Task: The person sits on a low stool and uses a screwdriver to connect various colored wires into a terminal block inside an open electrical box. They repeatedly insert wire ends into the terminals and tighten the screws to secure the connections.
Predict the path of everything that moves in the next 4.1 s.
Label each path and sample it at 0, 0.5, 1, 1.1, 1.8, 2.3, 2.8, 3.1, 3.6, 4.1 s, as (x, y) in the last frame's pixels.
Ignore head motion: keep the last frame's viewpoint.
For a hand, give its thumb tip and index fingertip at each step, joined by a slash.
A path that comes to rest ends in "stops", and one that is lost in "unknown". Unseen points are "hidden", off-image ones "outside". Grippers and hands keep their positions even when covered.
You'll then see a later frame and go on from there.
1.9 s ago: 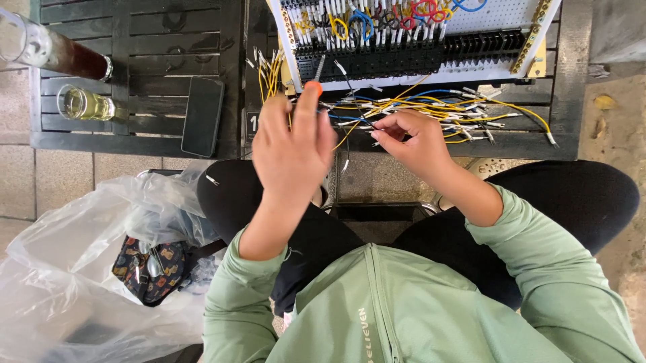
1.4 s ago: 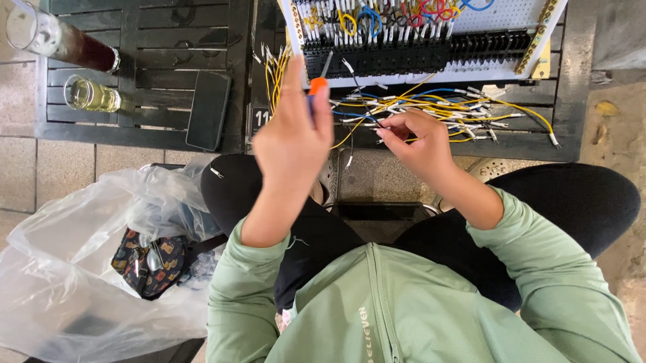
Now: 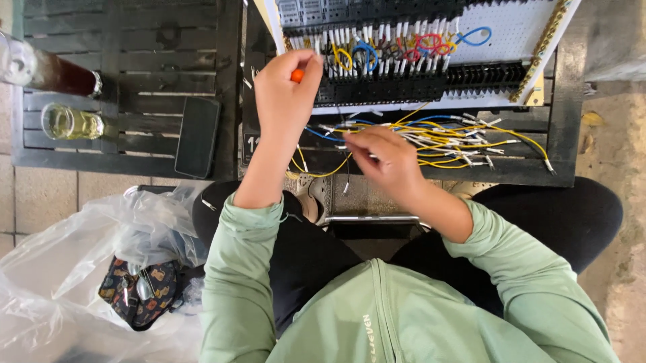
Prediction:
orange and blue screwdriver: (298, 76) (302, 69) (303, 69) (302, 66) (295, 60) (258, 82) (269, 53) (310, 74) (308, 65) (316, 73)
short black wire with white ends: (333, 93) (336, 96) (337, 96) (335, 94) (322, 74) (328, 69) (328, 70) hidden hidden hidden
left hand: (316, 59)/(322, 72) (318, 54)/(325, 63) (317, 50)/(325, 59) (318, 48)/(326, 59) (314, 50)/(320, 62) (240, 50)/(245, 45) (263, 58)/(252, 36) (321, 118)/(338, 81) (337, 99)/(338, 52) (348, 124)/(351, 72)
right hand: (349, 145)/(346, 138) (351, 139)/(347, 133) (350, 141)/(346, 135) (349, 143)/(344, 136) (326, 83)/(327, 83) (331, 80)/(331, 80) (329, 82)/(328, 79) (346, 82)/(351, 103) (353, 84)/(354, 101) (331, 77)/(342, 96)

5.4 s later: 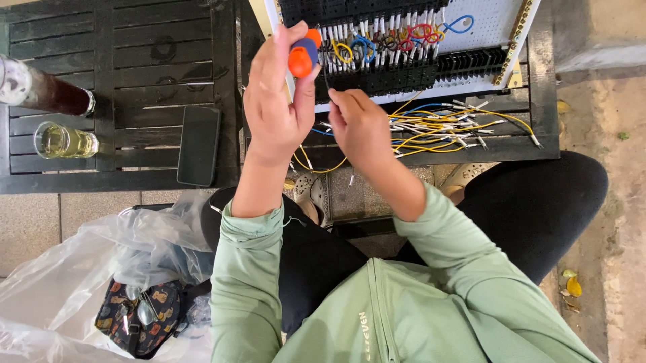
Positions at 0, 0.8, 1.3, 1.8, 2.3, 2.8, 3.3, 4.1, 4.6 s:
orange and blue screwdriver: (307, 47) (257, 40) (251, 46) (249, 47) (257, 56) (255, 56) (222, 65) (241, 70) (236, 71)
short black wire with white ends: (327, 79) (322, 59) (319, 46) (309, 55) (328, 53) (326, 50) stops
left hand: (310, 66)/(282, 35) (225, 39)/(212, 19) (219, 51)/(214, 41) (213, 55)/(205, 42) (222, 60)/(211, 47) (221, 61)/(208, 48) (187, 76)/(160, 62) (219, 79)/(188, 59) (212, 80)/(179, 62)

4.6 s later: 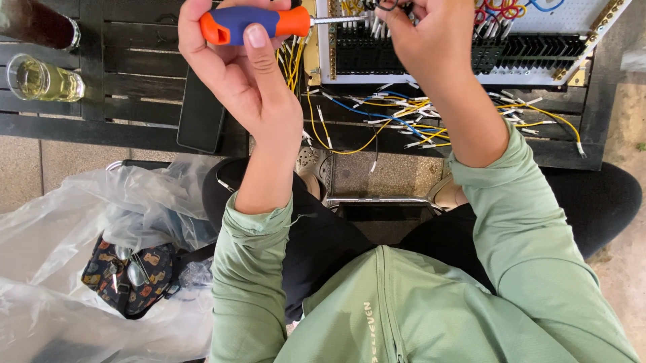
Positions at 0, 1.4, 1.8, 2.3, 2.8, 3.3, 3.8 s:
orange and blue screwdriver: (285, 23) (316, 33) (329, 35) (387, 114) (386, 89) (396, 94) (393, 94)
short black wire with white ends: (385, 4) (386, 9) (381, 18) stops
left hand: (253, 31)/outside (299, 42)/(266, 4) (318, 44)/(293, 7) (409, 118)/(416, 117) (398, 132)/(416, 127) (411, 133)/(423, 117) (411, 137)/(426, 127)
right hand: (382, 9)/(391, 12) (383, 11)/(388, 14) (385, 19)/(385, 18) (384, 16)/outside (392, 15)/outside (383, 18)/outside (384, 16)/(383, 7)

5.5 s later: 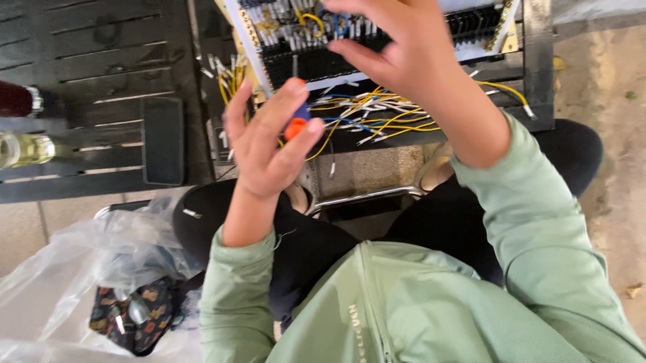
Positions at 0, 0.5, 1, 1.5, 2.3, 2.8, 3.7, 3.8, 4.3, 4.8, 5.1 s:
orange and blue screwdriver: (298, 101) (307, 102) (314, 115) (219, 58) (265, 23) (251, 22) (235, 19) (250, 26) (237, 15) (248, 16) (249, 8)
short black wire with white ends: hidden hidden hidden hidden (297, 46) (279, 30) (283, 29) (282, 26) (278, 24) (275, 17) (275, 14)
left hand: (311, 124)/(319, 127) (299, 132)/(291, 124) (309, 130)/(309, 118) (203, 93)/(153, 71) (292, 58)/(288, 44) (283, 52)/(239, 30) (242, 33)/outside (270, 24)/(237, 4) (243, 28)/outside (269, 30)/outside (262, 33)/(231, 7)

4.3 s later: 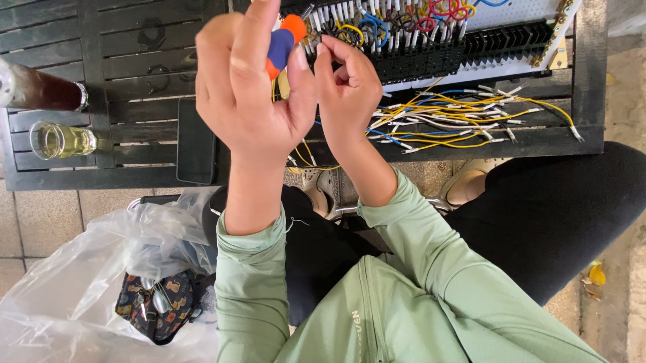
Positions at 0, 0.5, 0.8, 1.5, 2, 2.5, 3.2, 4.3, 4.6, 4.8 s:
orange and blue screwdriver: (288, 36) (297, 37) (297, 29) (272, 46) (297, 30) (275, 48) (307, 35) (265, 45) (253, 48) (237, 44)
short black wire with white ends: (317, 39) (315, 32) (315, 30) (316, 33) (314, 32) hidden hidden hidden (323, 54) (323, 63)
left hand: (292, 49)/(265, 4) (316, 50)/(284, 5) (307, 51)/(282, 29) (300, 55)/(293, 22) (296, 61)/(298, 34) (302, 65)/(303, 31) (331, 66)/(342, 34) (309, 60)/(311, 13) (266, 70)/(257, 58) (218, 50)/(193, 30)
right hand: (324, 50)/(323, 40) (319, 47)/(319, 34) (322, 41)/(321, 28) (317, 50)/(320, 31) (314, 49)/(317, 30) (316, 50)/(317, 30) (314, 49)/(322, 63) (318, 56)/(320, 45) (325, 76)/(322, 57) (339, 98)/(327, 77)

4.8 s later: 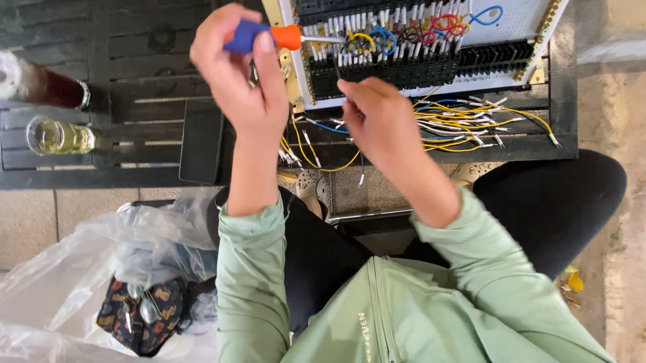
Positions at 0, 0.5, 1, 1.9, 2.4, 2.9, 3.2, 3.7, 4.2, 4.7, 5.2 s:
orange and blue screwdriver: (280, 37) (265, 36) (264, 42) (275, 49) (275, 52) (279, 53) (278, 55) (244, 63) (236, 66) (251, 50) (267, 52)
short black wire with white ends: (337, 69) (330, 56) (322, 43) (330, 48) (324, 49) (326, 50) (326, 50) (325, 49) (315, 36) (334, 41) (329, 61)
left hand: (262, 42)/(242, 23) (233, 27)/(221, 7) (232, 37)/(217, 23) (246, 47)/(234, 44) (246, 46)/(223, 35) (250, 47)/(215, 33) (252, 47)/(224, 36) (218, 62)/(196, 51) (210, 66)/(173, 58) (222, 46)/(204, 35) (236, 46)/(229, 48)

